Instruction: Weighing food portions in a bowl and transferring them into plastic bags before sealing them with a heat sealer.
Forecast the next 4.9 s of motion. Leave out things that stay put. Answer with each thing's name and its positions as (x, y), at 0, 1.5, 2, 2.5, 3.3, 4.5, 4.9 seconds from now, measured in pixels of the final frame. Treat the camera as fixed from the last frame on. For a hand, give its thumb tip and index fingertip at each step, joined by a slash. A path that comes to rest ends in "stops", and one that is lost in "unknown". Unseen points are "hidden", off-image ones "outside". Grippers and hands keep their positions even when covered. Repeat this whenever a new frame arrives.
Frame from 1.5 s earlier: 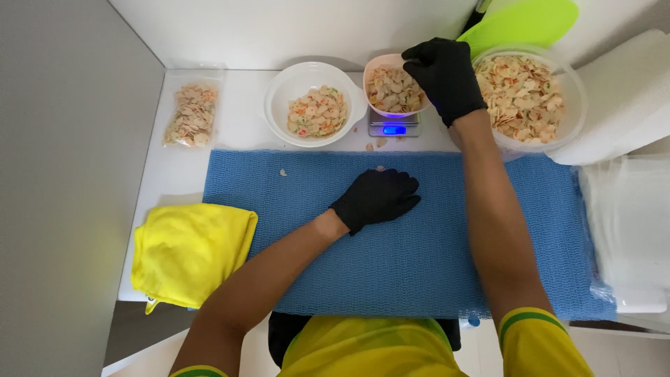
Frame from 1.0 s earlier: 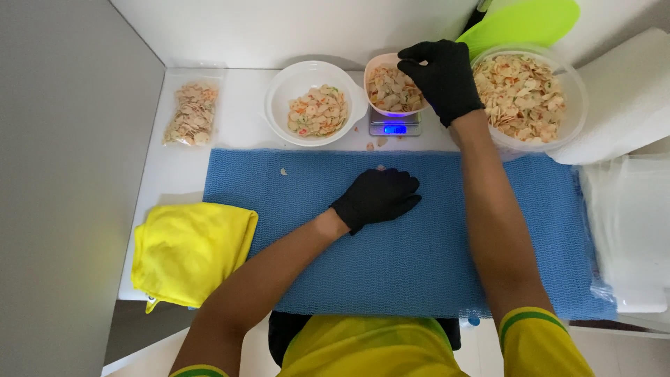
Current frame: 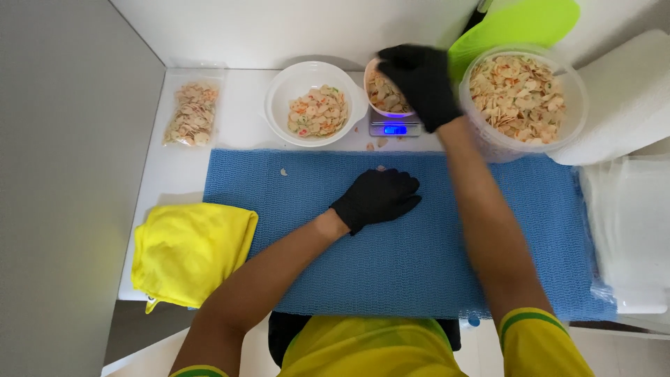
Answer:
clear plastic bag: hidden hidden (514, 127) (403, 147) (394, 160) (395, 162) (396, 168)
left hand: (419, 198)/(406, 195) (422, 200)/(407, 201) (420, 183)/(409, 127) (393, 129)/(397, 131) (394, 132)/(394, 142) (395, 130)/(397, 137) (395, 140)/(398, 135)
right hand: (377, 65)/(378, 54) (631, 203)/(653, 197) (596, 123)/(593, 108) (445, 121)/(437, 119) (419, 135)/(429, 113) (421, 141)/(434, 121) (412, 145)/(411, 133)

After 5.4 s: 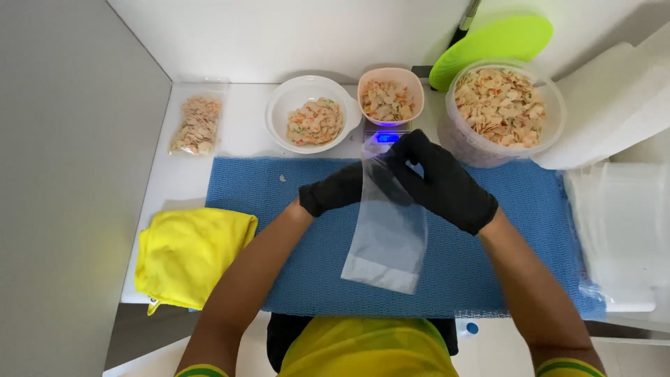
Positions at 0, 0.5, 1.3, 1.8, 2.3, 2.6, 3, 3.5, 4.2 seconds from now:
small pink bowl of food flakes: (390, 96) (390, 96) (390, 96) (390, 96) (390, 96) (396, 98) (399, 169) (393, 178) (393, 178)
clear plastic bag: (387, 222) (351, 187) (319, 158) (324, 151) (314, 150) (309, 152) (308, 153) (312, 148) (333, 158)
left hand: (378, 161)/(401, 150) (390, 190)/(402, 161) (338, 146)/(368, 148) (303, 116)/(349, 114) (282, 97)/(338, 92) (272, 109)/(325, 100) (265, 114)/(321, 98) (316, 119)/(343, 112) (353, 183)/(352, 130)
right hand: (388, 163)/(390, 157) (398, 171)/(390, 167) (374, 162)/(369, 144) (372, 152)/(367, 137) (398, 131)/(395, 114) (400, 135)/(397, 128) (406, 205)/(406, 192) (398, 189)/(396, 156) (349, 161)/(361, 160)

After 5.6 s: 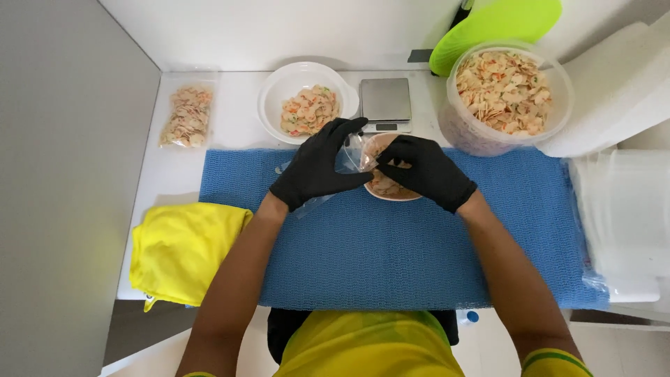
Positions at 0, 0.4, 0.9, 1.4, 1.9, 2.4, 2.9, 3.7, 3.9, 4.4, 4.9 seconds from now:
right hand: (380, 167)/(379, 162) (387, 158)/(390, 148) (384, 173)/(387, 162) (386, 152)/(381, 147) (386, 166)/(384, 160) (397, 161)/(393, 158) (394, 161)/(390, 147) (381, 169)/(383, 155) (378, 167)/(379, 160) (389, 140)/(388, 130) (397, 165)/(391, 160)

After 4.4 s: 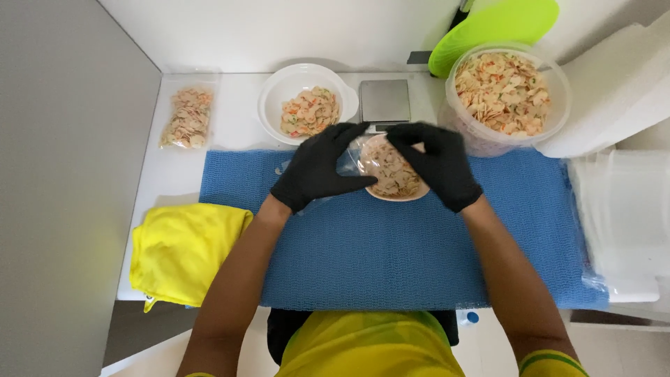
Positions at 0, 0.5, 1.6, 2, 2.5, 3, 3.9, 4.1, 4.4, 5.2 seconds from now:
right hand: (390, 139)/(389, 130) (397, 165)/(392, 160) (388, 166)/(387, 160) (387, 135)/(385, 132) (391, 161)/(397, 149) (383, 147)/(380, 138) (388, 165)/(385, 156) (381, 172)/(379, 166) (387, 141)/(386, 131) (390, 144)/(390, 136)

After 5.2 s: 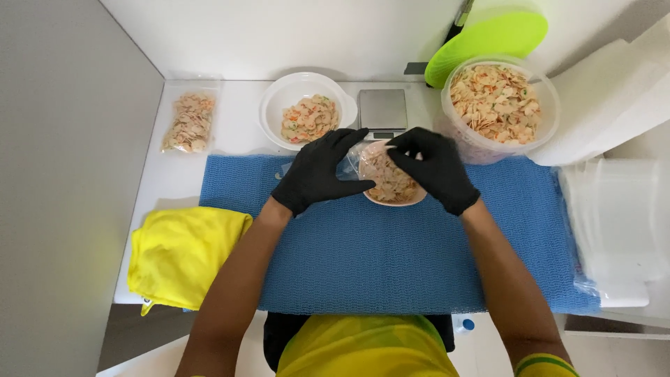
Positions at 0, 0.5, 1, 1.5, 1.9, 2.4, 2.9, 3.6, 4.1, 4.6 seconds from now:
right hand: (389, 151)/(389, 143) (384, 174)/(384, 171) (393, 158)/(394, 150) (390, 152)/(391, 144) (386, 178)/(388, 170) (384, 180)/(381, 166) (392, 181)/(390, 167) (385, 161)/(386, 144) (387, 177)/(386, 170) (386, 157)/(384, 147)

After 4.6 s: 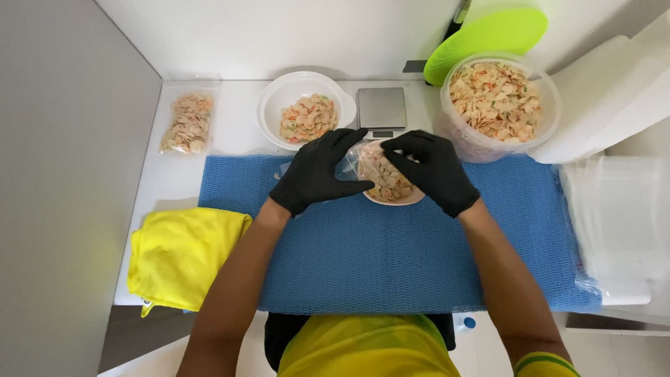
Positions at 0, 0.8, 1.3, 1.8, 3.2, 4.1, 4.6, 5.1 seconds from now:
right hand: (386, 156)/(384, 146) (387, 151)/(386, 136) (392, 171)/(388, 162) (388, 174)/(383, 158) (381, 152)/(380, 134) (387, 145)/(386, 128) (395, 168)/(393, 160) (395, 157)/(388, 151)

